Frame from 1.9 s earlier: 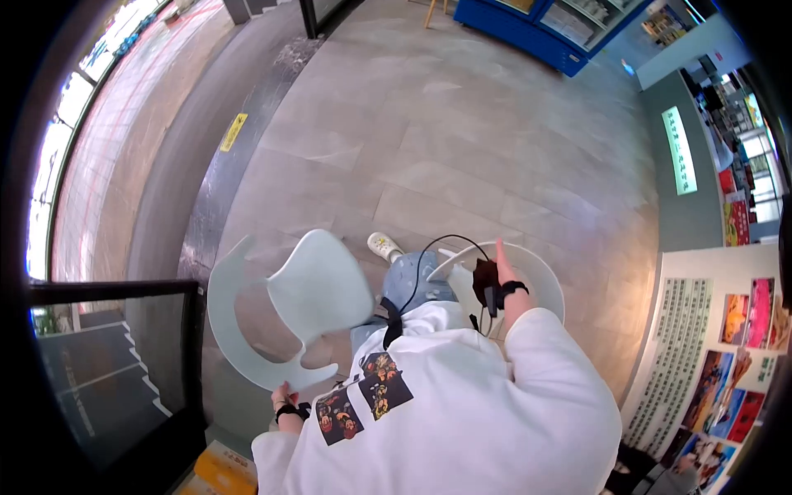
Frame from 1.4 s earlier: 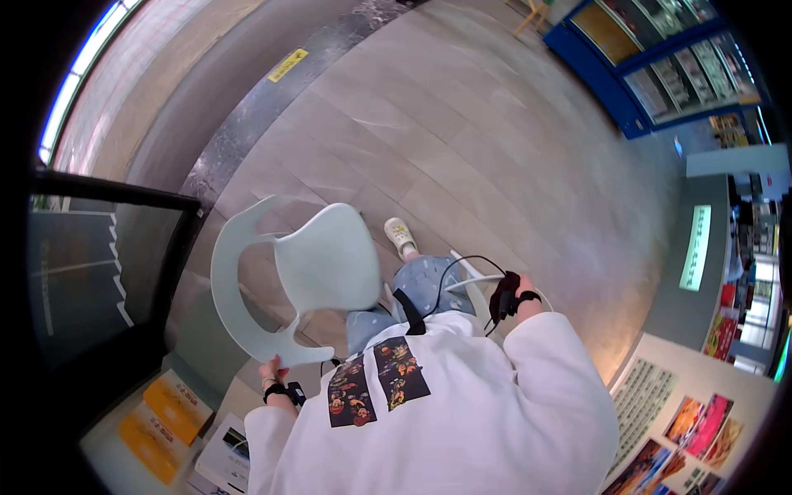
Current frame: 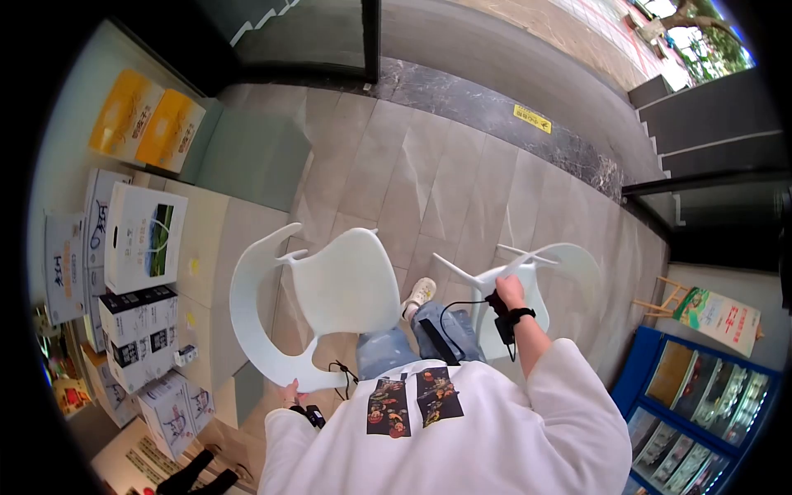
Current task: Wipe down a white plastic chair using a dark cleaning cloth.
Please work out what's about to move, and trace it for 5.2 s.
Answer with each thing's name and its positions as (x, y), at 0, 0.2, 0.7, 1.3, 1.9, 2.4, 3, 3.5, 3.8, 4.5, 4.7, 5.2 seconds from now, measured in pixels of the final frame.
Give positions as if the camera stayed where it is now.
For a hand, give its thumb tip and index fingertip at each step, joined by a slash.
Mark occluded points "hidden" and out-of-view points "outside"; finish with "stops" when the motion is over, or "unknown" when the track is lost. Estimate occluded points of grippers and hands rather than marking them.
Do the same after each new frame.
white plastic chair: (517, 297) (511, 275) (529, 256) (542, 258) (531, 229) (527, 225) (510, 260) (461, 265) (433, 257) (440, 231) stops
white plastic chair: (322, 297) (318, 299) (373, 268) stops
dark maroon cleaning cloth: (495, 301) (479, 280) (477, 271) (506, 270) (507, 256) (507, 250) (493, 276) (444, 302) (432, 295) (464, 289) (419, 262) (451, 352)
left hand: (294, 376)/(290, 375) (295, 379)/(287, 378) (341, 378)/(349, 395) (315, 252)/(308, 250) (280, 229)/(274, 239) (272, 245)/(267, 256) (393, 182)/(400, 177) (398, 248)/(424, 241) (385, 246)/(385, 231) (401, 241)/(398, 233) (400, 239)/(404, 233) (398, 231)/(402, 230)
right hand: (499, 278)/(501, 284) (481, 258)/(485, 264) (482, 247)/(485, 255) (480, 247)/(480, 256) (486, 246)/(486, 255) (485, 243)/(488, 254) (474, 253)/(473, 255) (418, 291)/(419, 292) (401, 289)/(403, 293) (427, 260)/(432, 263) (380, 236)/(382, 243) (476, 389)/(471, 379)

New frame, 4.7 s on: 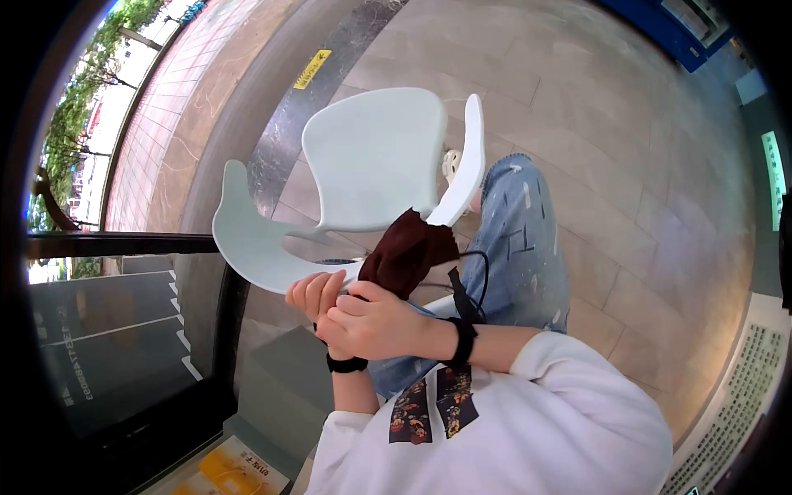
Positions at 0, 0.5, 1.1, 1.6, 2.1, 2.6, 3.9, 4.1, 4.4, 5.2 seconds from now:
white plastic chair: (365, 188) (365, 188) (350, 196) (356, 192) (358, 190) (361, 191) (354, 199) (352, 200) (358, 194) (361, 193)
dark maroon cleaning cloth: (406, 252) (627, 225) (428, 218) (415, 242) (437, 196) (411, 238) (438, 205) (439, 205) (383, 249) (464, 153)
left hand: (350, 285)/(344, 272) (337, 283)/(342, 273) (339, 281)/(343, 273) (335, 282)/(336, 279) stops
right hand: (329, 328)/(343, 327) (724, 191)/(704, 196) (400, 233)/(402, 213) (329, 284)/(328, 263) (410, 195)/(426, 196) (378, 240)/(393, 236) (446, 184)/(444, 172) (452, 176)/(444, 171) (355, 281)/(356, 256) (442, 131)/(444, 122)

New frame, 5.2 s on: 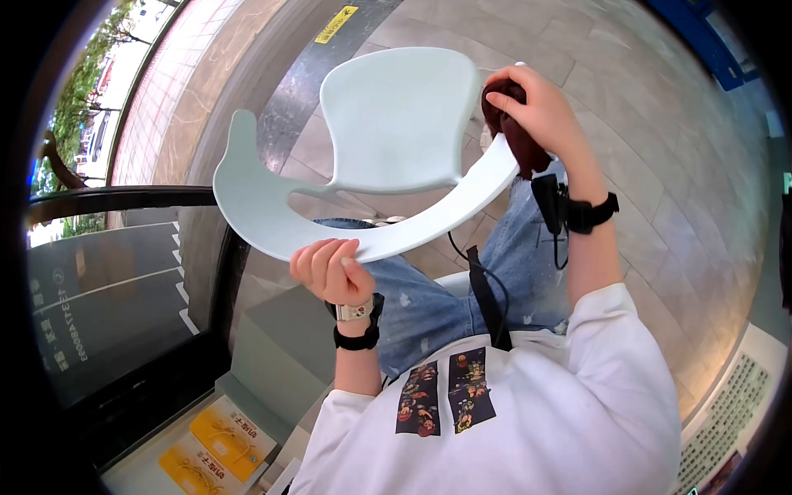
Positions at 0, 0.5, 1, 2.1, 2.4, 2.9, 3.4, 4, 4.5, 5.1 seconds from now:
white plastic chair: (389, 153) (382, 163) (375, 168) (388, 165) (388, 162) (383, 164) (386, 163) (381, 165) (391, 161) (384, 163)
dark maroon cleaning cloth: (511, 124) (504, 93) (510, 113) (526, 199) (496, 200) (505, 193) (423, 241) (452, 222) (395, 254) (358, 263)
left hand: (344, 254)/(351, 242) (345, 253)/(353, 243) (345, 263)/(352, 251) (345, 265)/(353, 251) (345, 266)/(353, 253) (345, 266)/(355, 252) (345, 266)/(353, 252) (344, 264)/(352, 250) (352, 261)/(356, 250) (357, 267)/(344, 254)
right hand: (490, 95)/(491, 86) (484, 60)/(488, 54) (499, 104)/(498, 70) (539, 220)/(547, 197) (491, 188)/(514, 147) (521, 168)/(518, 142) (395, 274)/(395, 238) (439, 228)/(443, 202) (381, 272)/(382, 245) (332, 302)/(347, 257)

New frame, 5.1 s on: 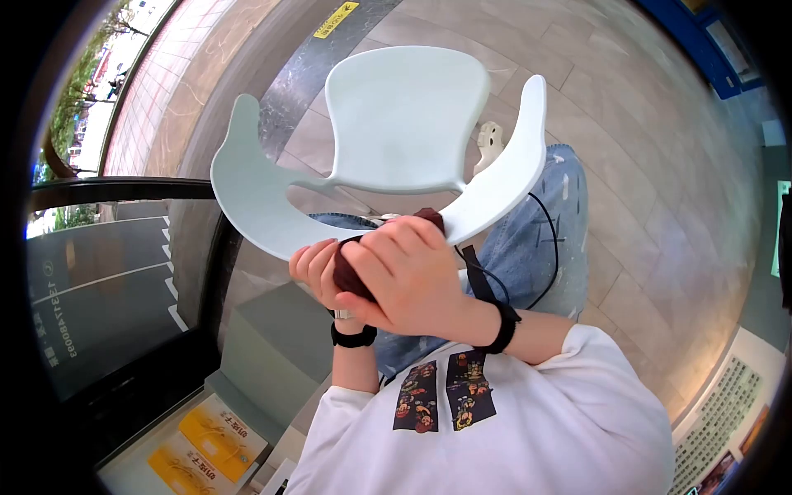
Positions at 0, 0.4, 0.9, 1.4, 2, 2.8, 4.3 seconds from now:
white plastic chair: (392, 155) (399, 152) (401, 143) (411, 132) (412, 135) (400, 137) (392, 139)
dark maroon cleaning cloth: (365, 257) (350, 274) (412, 259) (314, 257) (349, 249) (255, 229) (266, 237)
left hand: (361, 262)/(347, 248) (358, 260)/(317, 253) (425, 260)/(409, 232) (290, 259)/(296, 245) (346, 258)/(346, 255) (233, 232)/(247, 214) (249, 241)/(262, 229)
right hand: (336, 298)/(353, 251) (346, 290)/(366, 261) (392, 178)/(408, 184) (380, 193)/(402, 190) (373, 207)/(397, 200) (373, 210)/(388, 198) (373, 210)/(395, 199)

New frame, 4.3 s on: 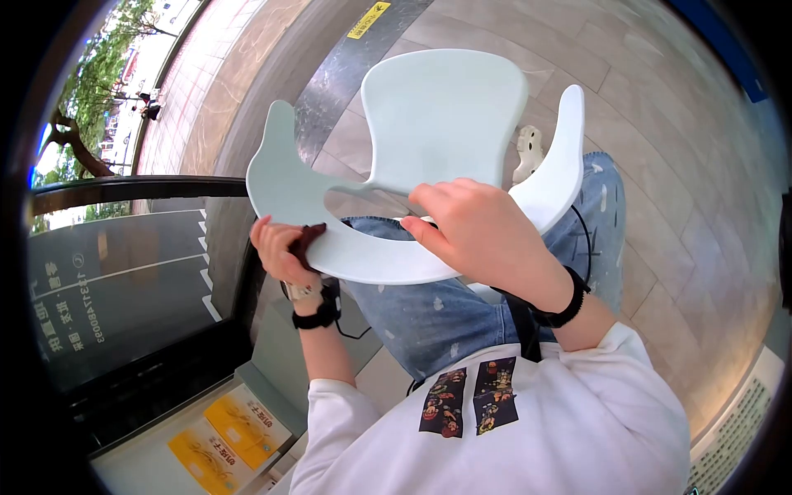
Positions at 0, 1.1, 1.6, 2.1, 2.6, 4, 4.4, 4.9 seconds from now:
white plastic chair: (431, 153) (442, 151) (445, 149) (451, 149) (452, 150) (446, 153) (454, 153) (445, 153)
dark maroon cleaning cloth: (306, 244) (361, 268) (339, 246) (325, 236) (298, 207) (281, 182) (285, 189) (355, 255)
left hand: (289, 248)/(301, 236) (318, 248)/(333, 258) (290, 226)/(285, 204) (289, 246)/(300, 229) (253, 204)/(269, 196) (264, 186)/(240, 162) (262, 201)/(249, 172) (348, 293)/(350, 254)
right hand: (412, 224)/(434, 213) (410, 226)/(429, 215) (411, 227)/(427, 212) (409, 229)/(429, 216) (410, 229)/(433, 219) (409, 242)/(423, 228) (409, 233)/(438, 227) (409, 234)/(426, 219)

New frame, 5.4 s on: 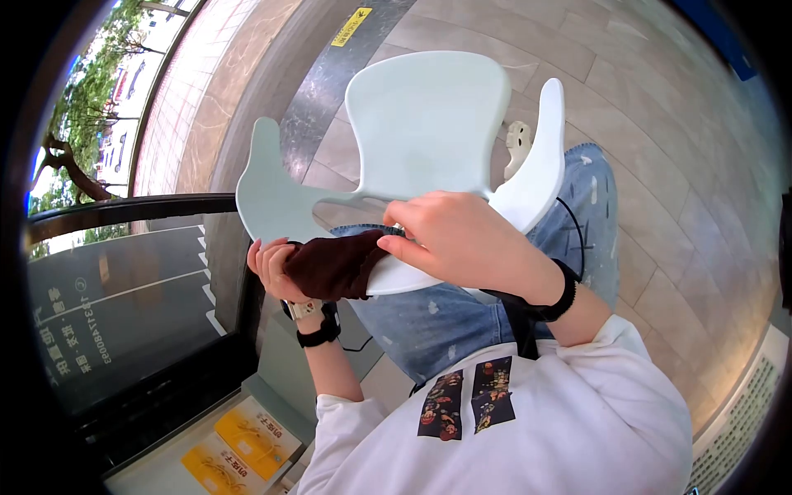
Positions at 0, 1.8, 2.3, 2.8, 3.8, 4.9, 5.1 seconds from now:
white plastic chair: (417, 158) hidden (424, 156) (436, 158) (424, 162) (324, 194) (324, 196)
dark maroon cleaning cloth: (334, 265) hidden (392, 280) (399, 280) (377, 283) (375, 292) (385, 291)

